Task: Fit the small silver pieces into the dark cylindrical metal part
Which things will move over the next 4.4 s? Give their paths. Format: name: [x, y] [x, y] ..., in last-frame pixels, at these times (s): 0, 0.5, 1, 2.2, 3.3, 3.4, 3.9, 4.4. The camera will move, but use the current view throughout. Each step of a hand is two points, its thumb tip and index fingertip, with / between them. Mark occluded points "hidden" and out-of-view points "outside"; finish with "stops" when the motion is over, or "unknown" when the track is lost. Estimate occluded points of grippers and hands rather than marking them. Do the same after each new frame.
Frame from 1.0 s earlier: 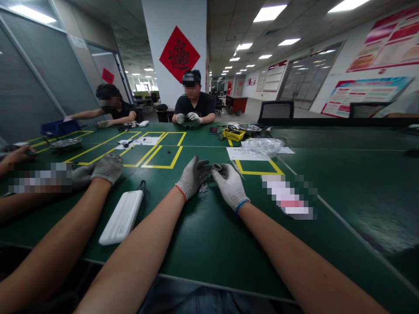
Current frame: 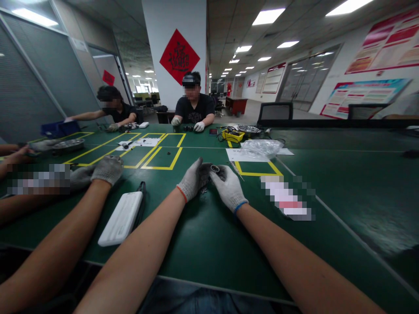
dark cylindrical metal part: [215, 170] [219, 169] [216, 169] [216, 169] [215, 169] [215, 170] [222, 168] [226, 167]
left hand: [202, 157]/[213, 164] [197, 155]/[210, 162] [198, 157]/[209, 164] [195, 152]/[209, 159] [203, 157]/[216, 163] stops
right hand: [209, 171]/[212, 169] [213, 169]/[216, 167] [210, 171]/[213, 168] [210, 171]/[213, 169] [210, 171]/[213, 169] [210, 171]/[213, 169] [216, 167]/[218, 166] [221, 164]/[222, 165]

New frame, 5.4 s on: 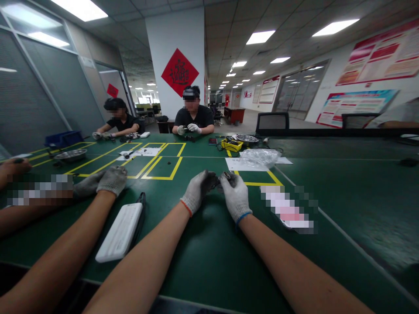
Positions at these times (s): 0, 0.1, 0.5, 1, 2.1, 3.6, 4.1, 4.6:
left hand: [209, 169]/[214, 174] [211, 171]/[213, 175] [218, 185]/[217, 181] [217, 185]/[217, 185] [212, 183]/[212, 181] [214, 183]/[213, 183] [215, 184]/[214, 175] [215, 184]/[215, 184]

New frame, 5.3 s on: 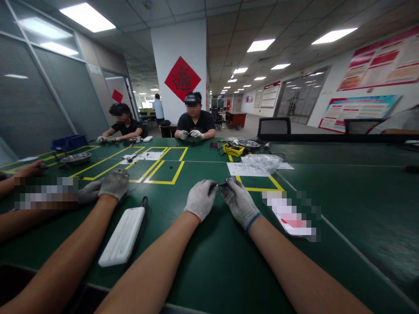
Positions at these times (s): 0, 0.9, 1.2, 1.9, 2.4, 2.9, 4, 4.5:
dark cylindrical metal part: [223, 186] [222, 185] [222, 186] [222, 186] [221, 186] [210, 186] [196, 183] [202, 180]
left hand: [215, 188]/[215, 187] [215, 189]/[216, 187] [214, 188]/[215, 188] [216, 191]/[216, 188] [215, 189]/[215, 188] [212, 188]/[212, 187] [192, 185]/[195, 181] [206, 185]/[204, 176]
right hand: [225, 179]/[230, 181] [222, 181]/[227, 181] [222, 181]/[227, 182] [222, 181]/[226, 181] [221, 180]/[224, 181] [214, 184]/[218, 178] [210, 193]/[209, 186] [212, 195]/[212, 181]

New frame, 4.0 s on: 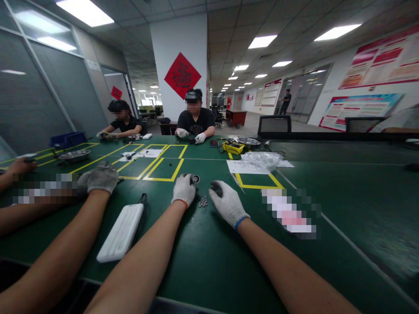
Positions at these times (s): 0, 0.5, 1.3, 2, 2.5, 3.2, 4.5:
dark cylindrical metal part: [195, 180] [201, 177] [219, 180] [218, 183] [217, 184] [218, 183] [223, 184]
left hand: [191, 182]/[194, 178] [205, 182]/[203, 173] [222, 184]/[222, 173] [221, 185]/[219, 184] [220, 185]/[218, 185] [221, 185]/[219, 184] [216, 180]/[216, 182]
right hand: [209, 190]/[209, 184] [211, 192]/[211, 178] [221, 189]/[215, 183] [217, 189]/[214, 183] [216, 190]/[212, 183] [217, 189]/[213, 185] [217, 186]/[217, 185]

